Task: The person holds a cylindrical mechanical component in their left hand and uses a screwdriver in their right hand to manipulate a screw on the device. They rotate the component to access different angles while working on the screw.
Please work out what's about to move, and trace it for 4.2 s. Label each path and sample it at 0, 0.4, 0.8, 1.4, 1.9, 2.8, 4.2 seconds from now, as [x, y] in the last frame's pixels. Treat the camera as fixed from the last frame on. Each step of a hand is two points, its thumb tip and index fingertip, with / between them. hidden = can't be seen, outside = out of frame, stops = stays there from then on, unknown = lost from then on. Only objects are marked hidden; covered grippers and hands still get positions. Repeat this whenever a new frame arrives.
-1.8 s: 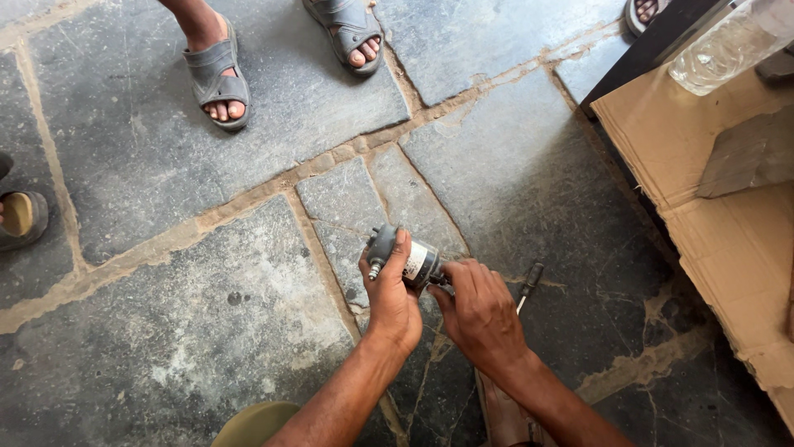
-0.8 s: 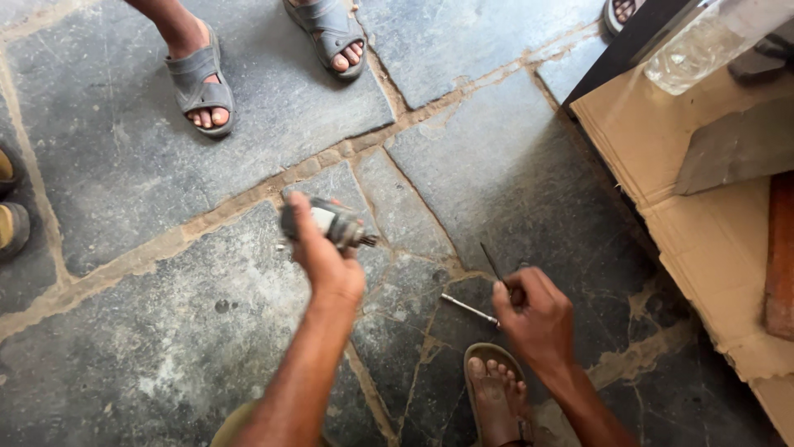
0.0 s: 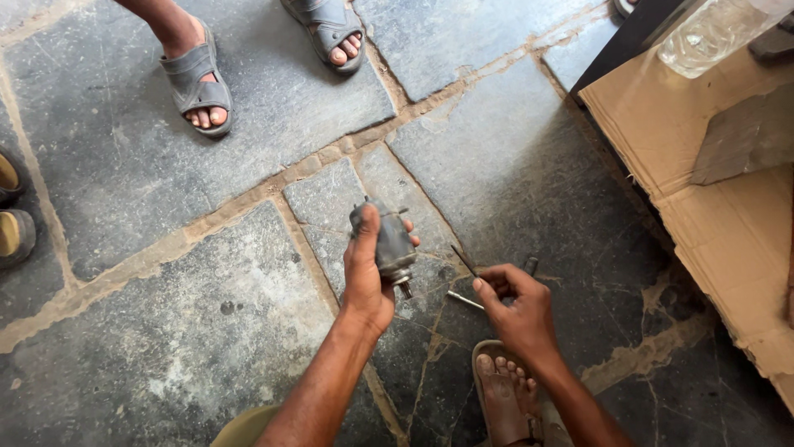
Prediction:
cylindrical starter motor: [387, 245] [386, 236] [389, 236] [397, 246] [399, 255] [400, 258] [401, 248]
socket wrench with black grip: [473, 303] [480, 310] [491, 280] [472, 318] [482, 305] [484, 292] [481, 291]
long dark bolt: [464, 261] [473, 245] stops
left hand: [367, 215]/[387, 210] [343, 215]/[391, 214] [349, 208]/[392, 208] [388, 226]/[400, 220] [399, 230]/[386, 229] [389, 233]/[382, 234] [398, 230]/[376, 219]
right hand: [475, 283]/[481, 277] [482, 313]/[489, 305] [490, 291]/[485, 279] [472, 294]/[455, 295] [464, 301]/[470, 283] [486, 293]/[483, 289] [487, 300]/[479, 291]

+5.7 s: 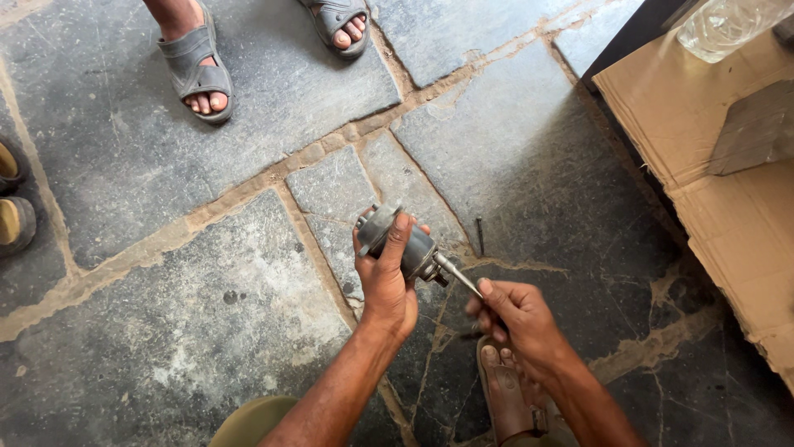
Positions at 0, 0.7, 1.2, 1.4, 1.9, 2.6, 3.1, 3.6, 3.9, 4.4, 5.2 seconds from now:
socket wrench with black grip: [475, 289] [477, 286] [478, 288] [474, 292] [472, 292] [467, 289] [466, 288] [468, 290] [476, 306] [470, 302] [481, 300]
right hand: [482, 285]/[472, 309] [479, 293]/[481, 290] [487, 286]/[478, 291] [484, 288]/[469, 299] [477, 294]/[462, 302] [473, 292]/[463, 306] [470, 295]/[465, 303] [471, 296]/[467, 299] [471, 289]/[454, 306] [470, 292]/[457, 310] [468, 303]/[474, 296]

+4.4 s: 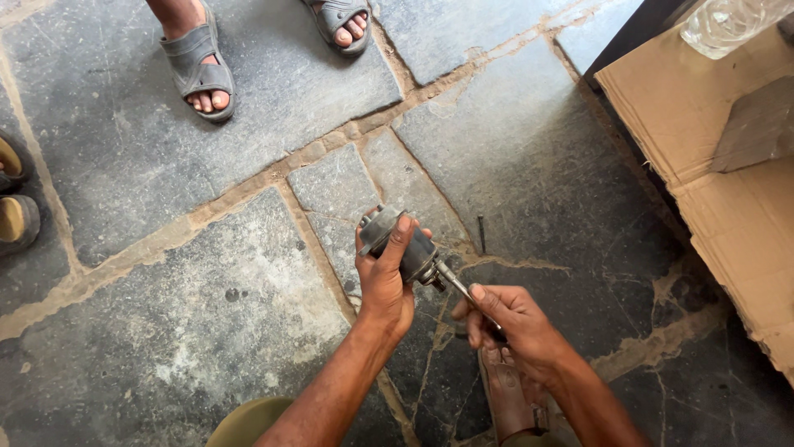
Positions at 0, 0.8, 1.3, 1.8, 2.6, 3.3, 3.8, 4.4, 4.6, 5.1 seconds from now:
cylindrical starter motor: [406, 243] [404, 244] [400, 252] [415, 257] stops
socket wrench with black grip: [471, 299] [482, 298] [509, 279] [527, 283] stops
left hand: [408, 227]/[385, 210] [404, 225]/[383, 214] [386, 223]/[381, 224] [414, 233]/[393, 220] [423, 235]/[395, 218] [420, 234]/[394, 218] stops
right hand: [471, 290]/[458, 308] [469, 300]/[476, 294] [483, 271]/[487, 266] [448, 275]/[450, 272] [455, 275]/[452, 270] [454, 280]/[460, 269] [457, 275]/[459, 268] [445, 286]/[453, 276] [449, 282]/[456, 273] [452, 278]/[454, 269]

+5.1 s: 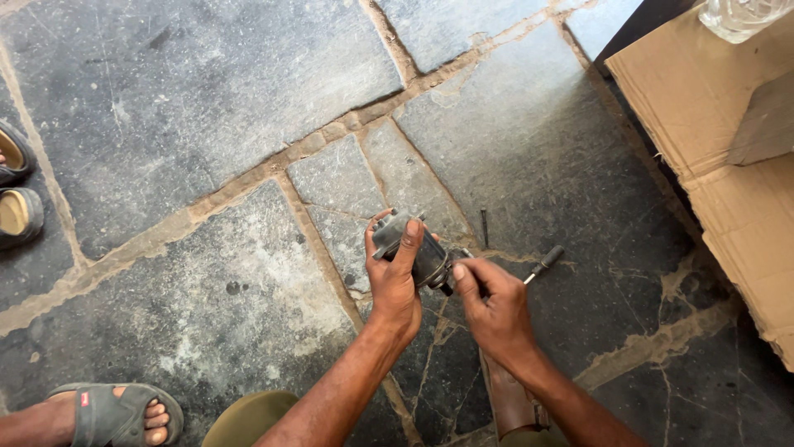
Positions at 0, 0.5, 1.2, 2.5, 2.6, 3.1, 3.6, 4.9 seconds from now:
cylindrical starter motor: [417, 251] [414, 249] [409, 255] [413, 248] [418, 249] [412, 248] [413, 244] [369, 231]
left hand: [415, 229]/[392, 212] [410, 229]/[388, 212] [408, 236]/[386, 216] [439, 236]/[408, 214] [440, 237]/[412, 213] [435, 236]/[404, 210] [439, 235]/[406, 210] [354, 199]/[354, 200]
right hand: [453, 274]/[454, 264] [449, 275]/[451, 266] [441, 281]/[448, 268] [456, 279]/[461, 275] [455, 278]/[461, 272] [450, 276]/[456, 269] [448, 279]/[453, 267] [440, 301]/[452, 304]

